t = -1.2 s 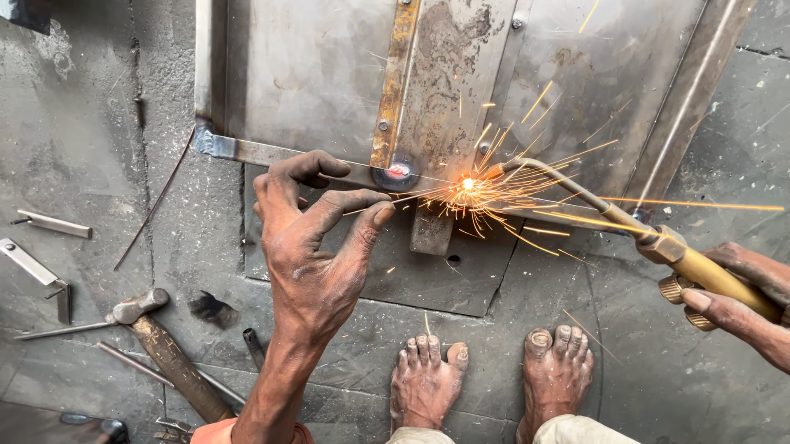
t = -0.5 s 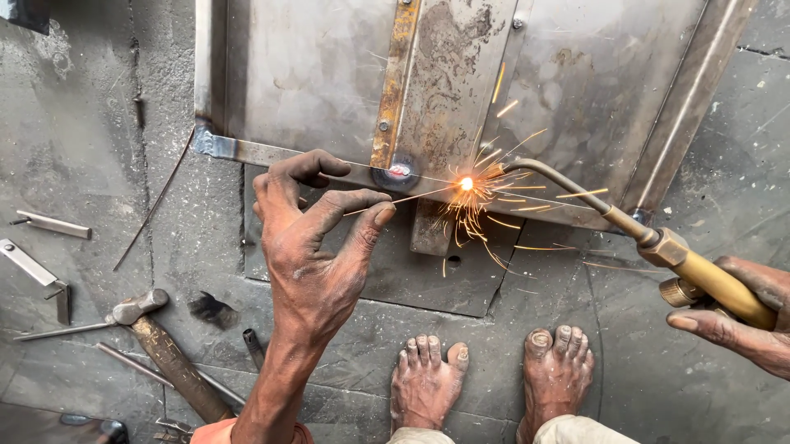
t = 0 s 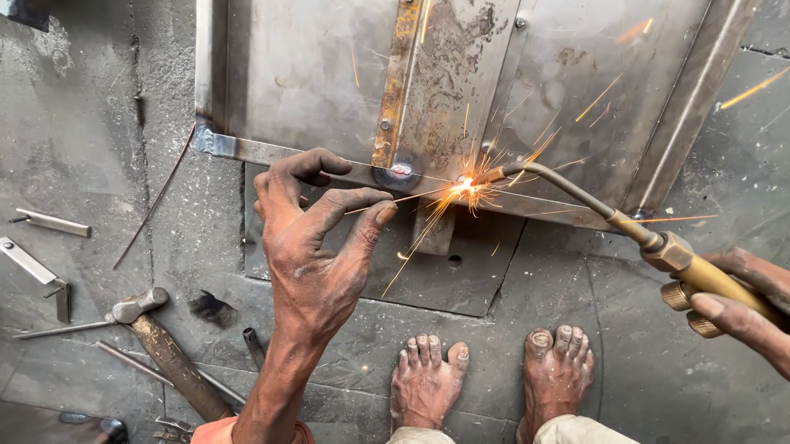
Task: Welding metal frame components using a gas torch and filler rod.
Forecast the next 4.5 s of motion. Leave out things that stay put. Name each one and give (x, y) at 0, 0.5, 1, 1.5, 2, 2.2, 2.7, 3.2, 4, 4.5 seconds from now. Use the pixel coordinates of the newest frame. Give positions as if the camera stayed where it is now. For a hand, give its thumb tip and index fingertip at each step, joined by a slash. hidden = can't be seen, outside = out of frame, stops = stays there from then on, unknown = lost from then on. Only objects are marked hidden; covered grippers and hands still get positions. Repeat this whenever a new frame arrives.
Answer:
right hand: (687, 303)/(686, 278) (680, 305)/(687, 284) (683, 306)/(684, 283) (669, 317)/(681, 295) (668, 319)/(685, 299) (664, 319)/(683, 299) (670, 315)/(686, 294) (676, 307)/(676, 286) (661, 316)/(676, 293) (666, 309)/(672, 287)

